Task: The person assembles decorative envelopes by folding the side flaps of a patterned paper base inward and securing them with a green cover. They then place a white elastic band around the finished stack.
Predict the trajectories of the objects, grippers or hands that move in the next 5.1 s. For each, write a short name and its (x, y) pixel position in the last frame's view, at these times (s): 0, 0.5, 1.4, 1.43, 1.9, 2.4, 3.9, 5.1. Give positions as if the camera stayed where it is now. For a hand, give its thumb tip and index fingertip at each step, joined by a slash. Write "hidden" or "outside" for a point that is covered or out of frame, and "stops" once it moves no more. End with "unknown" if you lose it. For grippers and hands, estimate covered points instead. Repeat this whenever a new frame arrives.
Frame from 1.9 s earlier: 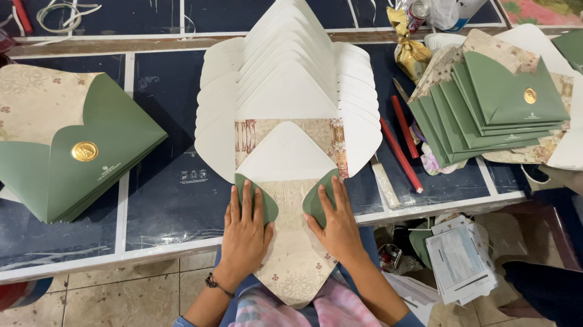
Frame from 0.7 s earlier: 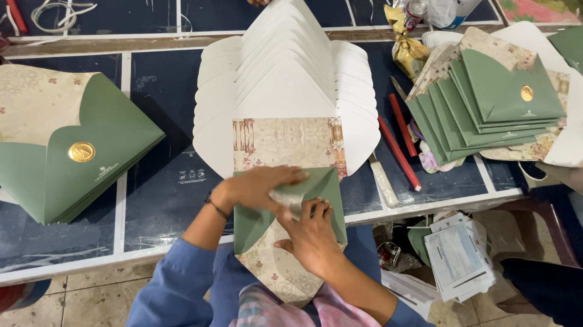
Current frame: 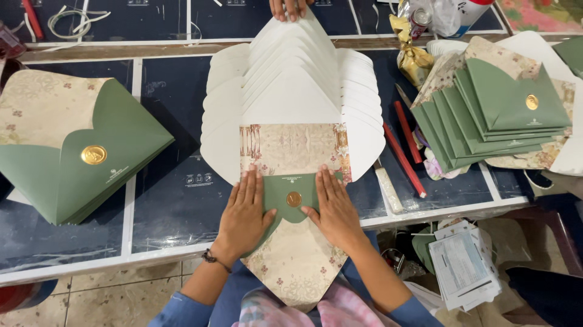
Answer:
green envelope with floral lining: (294, 225) (304, 212) (514, 89) stops
green envelope with floral lining: (293, 148) (293, 148) (296, 153) (297, 153) (299, 183) (301, 188) (300, 193) (297, 194)
left hand: (276, 211)/(261, 176) (244, 170)/(250, 158) (289, 204)/(286, 174) (290, 204)/(285, 175) (258, 176)/(242, 142) (256, 176)/(243, 150) (244, 180)/(244, 159) (281, 204)/(266, 174)
right hand: (301, 208)/(318, 174) (332, 193)/(338, 178) (368, 150)/(383, 156) (369, 151)/(382, 157) (376, 192)/(394, 192) (340, 162)/(351, 149) (350, 176)/(351, 160) (311, 202)/(326, 177)

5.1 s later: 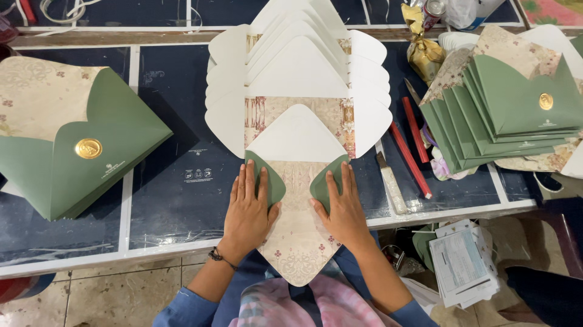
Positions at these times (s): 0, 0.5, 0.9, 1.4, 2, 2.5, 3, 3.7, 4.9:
green envelope with floral lining: (298, 193) (298, 193) (297, 193) (297, 200) (298, 201) (300, 203) (400, 116) (539, 89) (539, 89)
green envelope with floral lining: (299, 99) (299, 99) (299, 99) (299, 99) (299, 99) (299, 99) (299, 99) (319, 192) (301, 212)
left hand: (280, 203)/(265, 171) (277, 201)/(265, 170) (280, 134)/(272, 121) (303, 195)/(315, 173) (275, 188)/(259, 156) (257, 180)/(249, 151) (270, 190)/(276, 163) (303, 254)/(309, 232) (257, 178)/(245, 169)
right hand: (311, 200)/(328, 175) (285, 218)/(295, 178) (280, 225)/(281, 186) (312, 225)/(302, 209) (312, 190)/(333, 157) (322, 192)/(328, 155) (468, 140)/(485, 131) (456, 142)/(457, 144) (349, 177)/(354, 165)

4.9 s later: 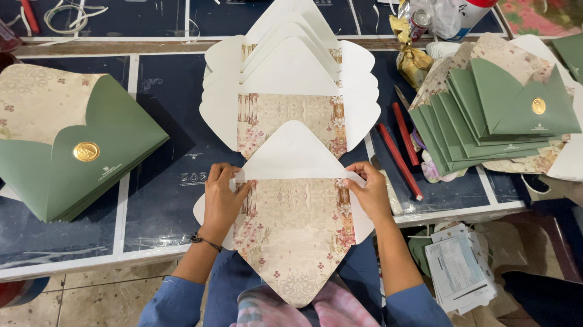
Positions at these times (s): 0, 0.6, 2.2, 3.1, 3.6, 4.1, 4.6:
green envelope with floral lining: (294, 213) (297, 215) (427, 248) (415, 238) stops
green envelope with floral lining: (291, 114) (291, 114) (291, 114) (296, 167) (298, 200) (296, 214) (294, 216)
left hand: (252, 182)/(240, 173) (253, 184)/(240, 175) (265, 193)/(262, 171) (292, 241)/(292, 234) (258, 178)/(245, 155) (256, 188)/(245, 175) (247, 192)/(246, 177)
right hand: (343, 181)/(347, 169) (352, 187)/(368, 161) (408, 257)/(417, 259) (440, 241)/(425, 230) (346, 174)/(348, 160) (345, 183)/(347, 171) (345, 183)/(348, 173)

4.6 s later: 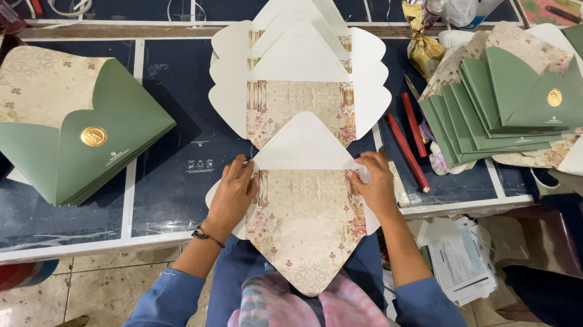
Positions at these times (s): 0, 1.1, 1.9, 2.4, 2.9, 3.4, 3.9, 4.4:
green envelope with floral lining: (305, 203) (299, 202) (298, 202) (298, 200) (300, 208) (298, 210) (301, 209) (339, 171)
left hand: (253, 179)/(253, 164) (289, 213)/(268, 180) (284, 214)/(268, 181) (272, 192)/(265, 170) (313, 212)/(320, 171) (304, 201)/(308, 172) (272, 192)/(254, 161) (244, 189)/(240, 160)
right hand: (352, 173)/(356, 162) (310, 211)/(327, 178) (316, 204)/(326, 180) (281, 233)/(280, 194) (284, 234)/(290, 206) (294, 191)/(308, 159) (318, 193)/(318, 161) (399, 165)/(405, 148)

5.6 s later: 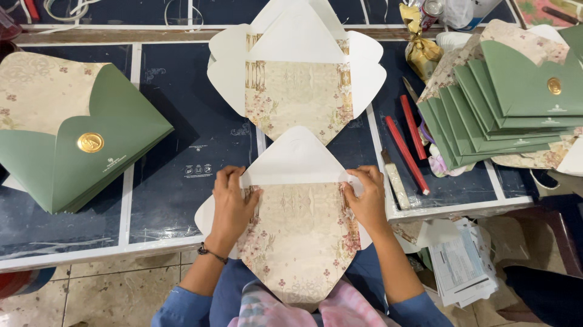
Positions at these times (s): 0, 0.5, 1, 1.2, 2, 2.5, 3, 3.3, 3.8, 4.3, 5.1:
left hand: (259, 191)/(244, 169) (255, 189)/(240, 177) (238, 209)/(229, 178) (217, 218)/(211, 207) (279, 225)/(262, 192) (276, 223)/(262, 190) (276, 174)/(272, 163) (305, 227)/(313, 187) (308, 233)/(303, 178) (289, 198)/(300, 181) (291, 209)/(312, 193)
right hand: (346, 185)/(349, 172) (345, 184)/(348, 175) (357, 195)/(367, 172) (376, 207)/(384, 195) (312, 220)/(325, 190) (326, 226)/(318, 195) (281, 244)/(276, 207) (288, 255)/(296, 223) (331, 200)/(341, 182) (332, 199)/(338, 185) (331, 201)/(337, 187)

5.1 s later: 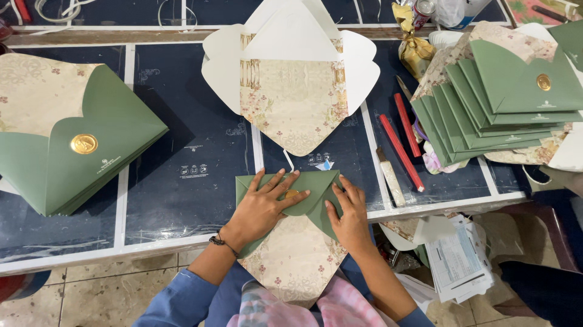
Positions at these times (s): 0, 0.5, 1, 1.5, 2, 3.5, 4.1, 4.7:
green envelope with floral lining: (290, 220) (289, 221) (294, 224) (391, 106) (537, 77) stops
green envelope with floral lining: (292, 89) (292, 89) (292, 89) (292, 89) (292, 89) (299, 222) stops
left hand: (288, 210)/(308, 194) (303, 230)/(296, 190) (281, 214)/(253, 180) (248, 202)/(233, 174) (298, 155)/(302, 142) (257, 187)/(247, 175) (254, 198)/(248, 178) (219, 212)/(206, 186)
right hand: (328, 201)/(333, 187) (295, 205)/(298, 176) (303, 208)/(318, 172) (441, 141)/(458, 128) (545, 110)/(533, 122) (344, 186)/(353, 179) (346, 188)/(352, 182) (383, 208)/(403, 190)

